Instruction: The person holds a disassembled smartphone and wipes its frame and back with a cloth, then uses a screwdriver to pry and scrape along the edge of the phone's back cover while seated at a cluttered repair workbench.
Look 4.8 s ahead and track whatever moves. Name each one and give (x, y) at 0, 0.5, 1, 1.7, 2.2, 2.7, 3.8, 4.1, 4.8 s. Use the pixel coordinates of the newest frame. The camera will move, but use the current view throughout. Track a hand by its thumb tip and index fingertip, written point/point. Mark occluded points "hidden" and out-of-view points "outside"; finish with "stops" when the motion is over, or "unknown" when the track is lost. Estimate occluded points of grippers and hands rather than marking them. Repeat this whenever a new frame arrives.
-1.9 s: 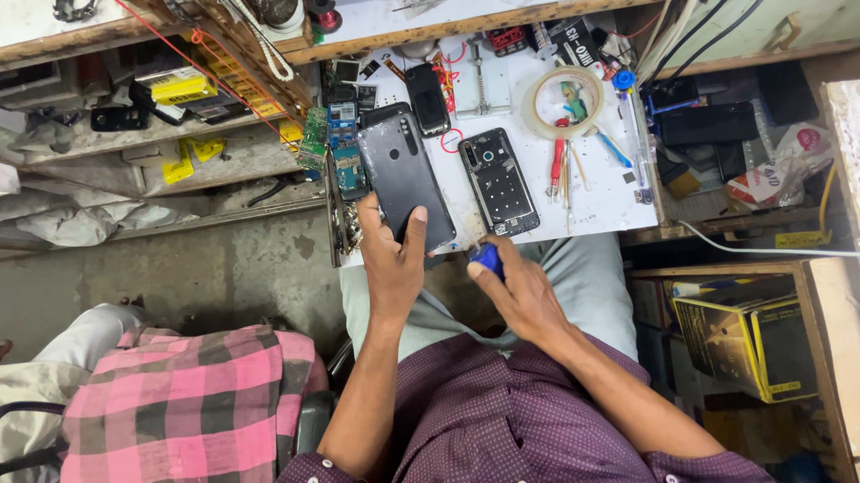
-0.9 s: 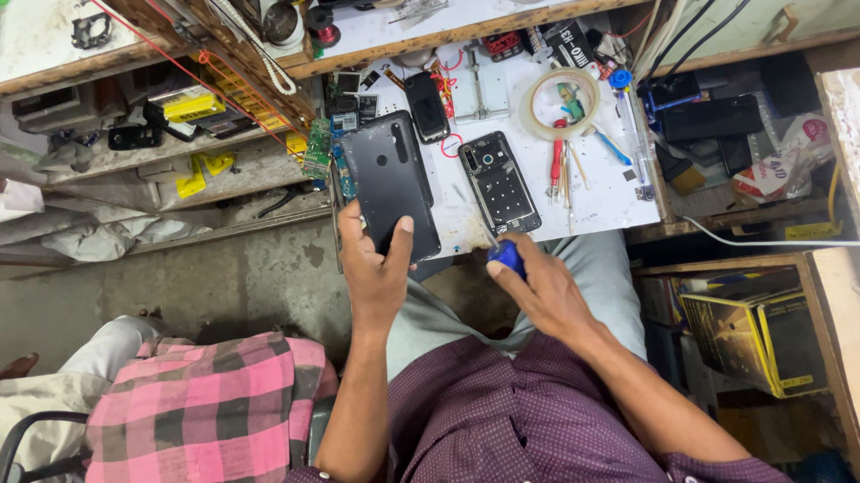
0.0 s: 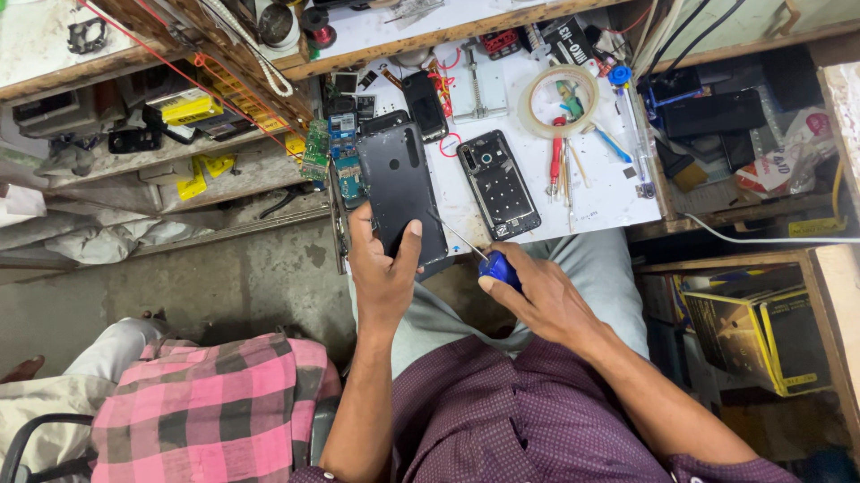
dark grey phone back cover: (402, 196) (404, 201) (406, 202) (370, 179) (377, 181) (368, 184) (378, 204) (382, 218) (382, 234)
blue-handled screwdriver: (488, 260) (488, 262) (490, 253) (490, 273) (475, 283) (480, 278) (487, 269) (489, 261) (492, 254)
left hand: (414, 225)/(388, 201) (418, 227)/(391, 203) (420, 229)/(394, 204) (390, 204)/(380, 190) (395, 205)/(386, 188) (388, 204)/(381, 193) (408, 212)/(404, 204) (412, 220)/(405, 211) (411, 227)/(405, 218)
right hand: (485, 282)/(493, 247) (485, 281)/(492, 250) (485, 273)/(494, 242) (488, 294)/(496, 263) (474, 301)/(482, 271) (475, 301)/(484, 266) (482, 286)/(490, 256) (483, 279)/(494, 250) (486, 271)/(497, 244)

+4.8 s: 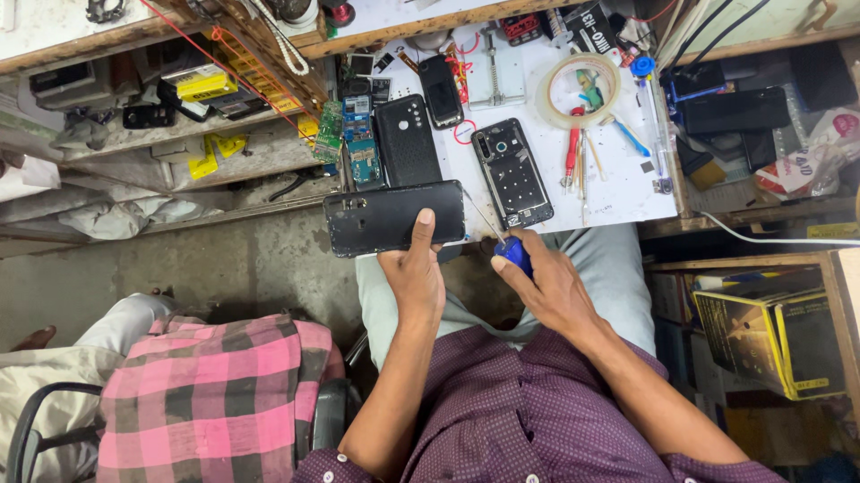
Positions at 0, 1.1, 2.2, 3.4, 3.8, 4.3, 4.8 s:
dark grey phone back cover: (395, 219) (399, 222) (419, 224) (418, 225) (429, 227) (437, 229) (438, 230)
blue-handled screwdriver: (504, 244) (502, 240) (505, 245) (509, 238) (508, 236) (509, 234) (498, 226)
left hand: (424, 213)/(419, 204) (430, 221)/(416, 204) (446, 227)/(444, 224) (446, 236)/(445, 229) (453, 240)/(453, 234) (460, 244)/(459, 222) (463, 248)/(465, 242)
right hand: (498, 261)/(510, 234) (496, 258)/(508, 230) (500, 267)/(510, 233) (505, 263)/(518, 219) (505, 261)/(518, 219) (504, 259)/(517, 216) (492, 248)/(506, 208)

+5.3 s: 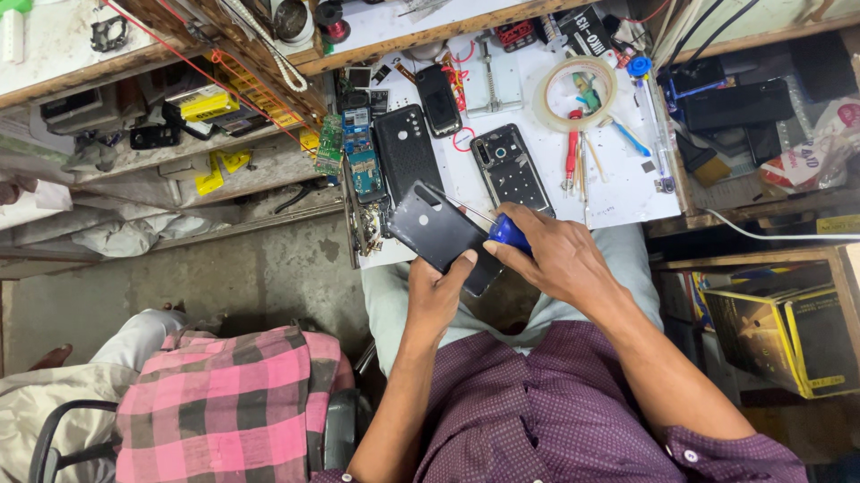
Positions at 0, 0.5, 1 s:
blue-handled screwdriver: (496, 227) (496, 225) (513, 218)
left hand: (470, 253)/(473, 246) (471, 254)/(473, 242) (465, 246)/(459, 218)
right hand: (490, 249)/(504, 209) (491, 249)/(504, 211) (506, 241)/(518, 207)

